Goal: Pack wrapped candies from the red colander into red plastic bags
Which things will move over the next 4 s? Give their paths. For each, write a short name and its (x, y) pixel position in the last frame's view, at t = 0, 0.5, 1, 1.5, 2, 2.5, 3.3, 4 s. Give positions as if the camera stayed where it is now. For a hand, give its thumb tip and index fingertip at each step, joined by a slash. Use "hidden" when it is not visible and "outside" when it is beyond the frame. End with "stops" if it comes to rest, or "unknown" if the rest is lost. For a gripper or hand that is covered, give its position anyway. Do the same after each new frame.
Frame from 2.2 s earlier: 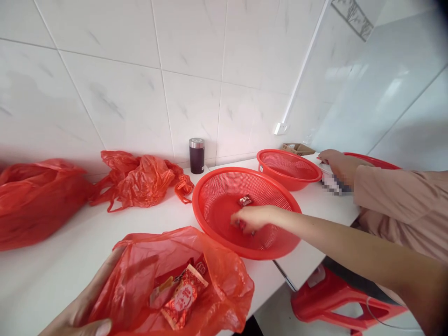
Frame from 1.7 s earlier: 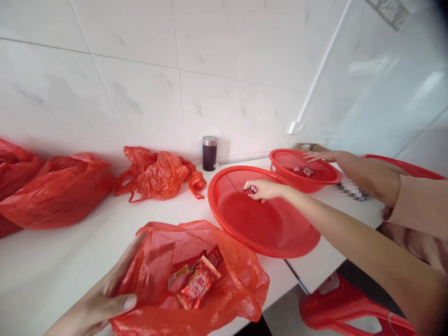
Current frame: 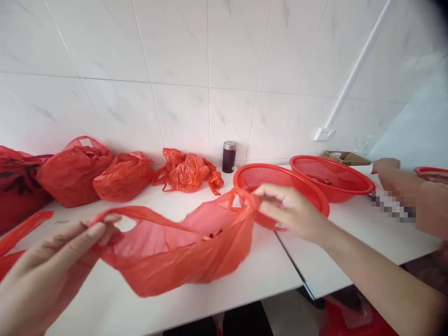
red plastic bag: (183, 248) (195, 238) (189, 249) (187, 251) (204, 243) (200, 250) (202, 231) (200, 236)
left hand: (109, 222)/(115, 225) (117, 184)/(122, 185) unknown
right hand: (254, 207)/(252, 212) (262, 159)/(263, 157) (189, 184)/(178, 173) (201, 214)/(199, 206) (200, 204)/(193, 201) (226, 219)/(232, 228) (218, 217)/(220, 218) (213, 227)/(223, 235)

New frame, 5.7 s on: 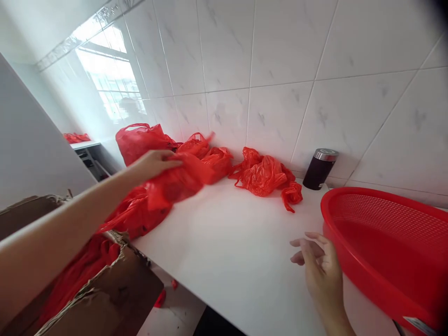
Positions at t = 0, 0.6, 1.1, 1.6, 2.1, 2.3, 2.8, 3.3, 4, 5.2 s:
red plastic bag: (178, 180) (110, 186) hidden hidden hidden hidden hidden hidden hidden hidden
red plastic bag: (291, 194) (291, 194) (291, 194) (291, 194) (294, 191) (264, 209) (252, 240) (267, 275) (272, 330) (242, 247)
left hand: (171, 155)/(165, 158) (110, 171)/(102, 172) (132, 174)/(123, 176) unknown
right hand: (303, 240)/(305, 236) (285, 242)/(290, 240) (283, 241)/(287, 240) (307, 262)/(301, 260) (292, 205)/(291, 193) (282, 219)/(279, 211) (353, 265)/(359, 276) (345, 293)/(340, 290) (300, 306)/(282, 301) (282, 283)/(275, 265)

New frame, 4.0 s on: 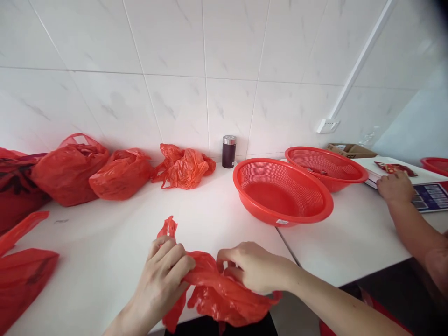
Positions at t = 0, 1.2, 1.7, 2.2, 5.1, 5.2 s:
red plastic bag: (221, 294) (184, 247) (212, 243) (238, 240) (227, 280) (227, 281)
red colander: (326, 167) (326, 167) (326, 161) (330, 137) (289, 207) (289, 207)
left hand: (179, 260)/(187, 274) (130, 256)/(154, 235) unknown
right hand: (232, 260)/(220, 267) (220, 252)/(213, 242) (321, 174)/(320, 168) (336, 166)/(326, 163) (287, 245)/(276, 222) (272, 239)/(254, 207)

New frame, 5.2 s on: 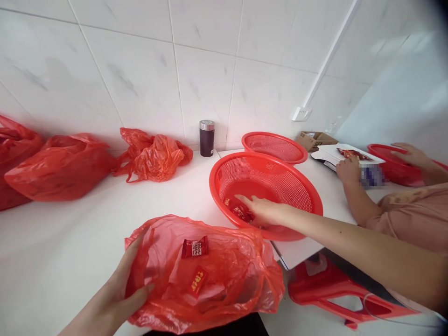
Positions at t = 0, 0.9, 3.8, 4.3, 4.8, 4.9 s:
red plastic bag: (206, 275) (202, 290) (123, 265) (102, 294) (124, 292) (138, 270)
handful of red wrapped candies: (242, 212) (185, 256) hidden hidden hidden hidden
right hand: (250, 227)/(233, 197) (199, 262)/(176, 238) (201, 140)/(203, 120) (81, 187)/(76, 163) (133, 232)/(115, 221) (147, 199)/(131, 192)

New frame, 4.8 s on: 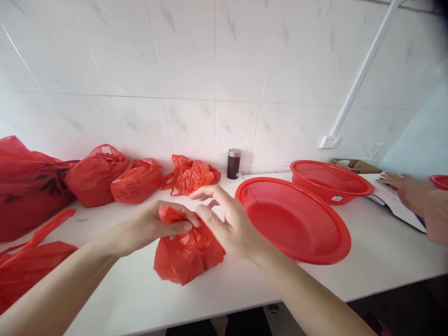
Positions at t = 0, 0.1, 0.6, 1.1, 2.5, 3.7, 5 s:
red plastic bag: (188, 252) (189, 248) (188, 253) (174, 241) (189, 226) (178, 228) hidden
left hand: (191, 224)/(190, 229) (183, 225)/(188, 226) (162, 226)/(170, 232) (155, 231)/(163, 232) (177, 215)/(173, 214) (162, 214)/(158, 206) unknown
right hand: (198, 215)/(190, 208) (200, 202)/(190, 197) (195, 216)/(205, 223) (186, 223)/(192, 222) (204, 212)/(205, 212) (199, 213)/(205, 210) (139, 265)/(144, 256)

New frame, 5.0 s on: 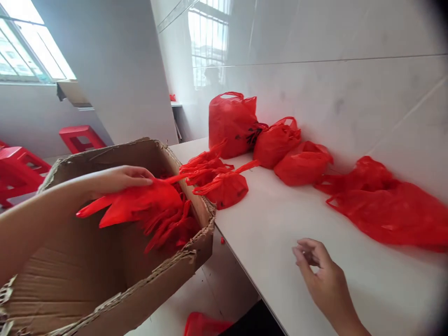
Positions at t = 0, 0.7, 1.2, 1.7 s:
red plastic bag: (140, 204) (170, 244) (181, 235) hidden
left hand: (151, 166)/(149, 174) (169, 231)/(169, 230) (183, 234)/(182, 236) unknown
right hand: (296, 252)/(298, 246) (217, 240)/(206, 224) stops

